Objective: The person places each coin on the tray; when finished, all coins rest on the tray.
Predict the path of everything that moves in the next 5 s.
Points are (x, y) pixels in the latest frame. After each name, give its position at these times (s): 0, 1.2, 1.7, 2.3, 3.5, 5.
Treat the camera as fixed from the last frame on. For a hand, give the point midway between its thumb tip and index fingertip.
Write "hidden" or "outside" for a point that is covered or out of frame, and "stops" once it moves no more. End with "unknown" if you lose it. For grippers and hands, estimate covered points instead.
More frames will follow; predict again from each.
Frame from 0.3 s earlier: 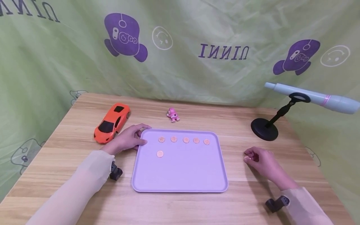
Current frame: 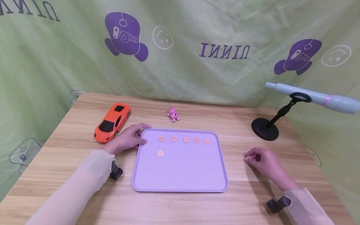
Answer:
copper coin: (247, 157) (196, 149) (180, 153) (173, 153) stops
right hand: (246, 160) (195, 150) (178, 154) (172, 153) (173, 153) (259, 170)

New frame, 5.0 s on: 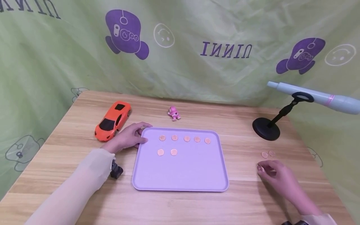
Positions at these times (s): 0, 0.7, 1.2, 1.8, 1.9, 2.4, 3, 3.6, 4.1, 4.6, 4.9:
copper coin: (260, 168) (260, 167) (255, 166) (224, 150) (215, 150) (191, 152) (187, 152) stops
right hand: (260, 170) (259, 170) (255, 169) (223, 151) (216, 152) (191, 154) (187, 154) (187, 153) (197, 149) (238, 147) (259, 152)

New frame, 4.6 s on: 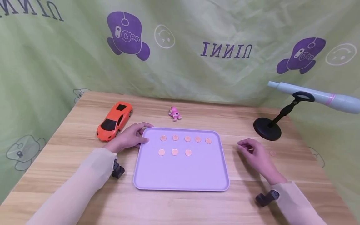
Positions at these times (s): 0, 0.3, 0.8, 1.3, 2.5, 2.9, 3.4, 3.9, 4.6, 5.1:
copper coin: (265, 154) (265, 154) (265, 153) (263, 153) (203, 152) (200, 153) stops
right hand: (239, 147) (260, 152) (265, 155) (263, 155) (204, 153) (200, 155) (197, 154) (202, 151) (258, 151) (274, 153)

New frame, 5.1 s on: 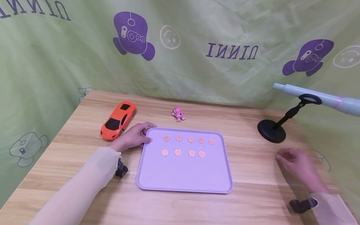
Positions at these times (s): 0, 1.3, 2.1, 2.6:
copper coin: hidden (277, 155) (243, 148) (215, 155)
right hand: (279, 155) (278, 156) (243, 150) (216, 157)

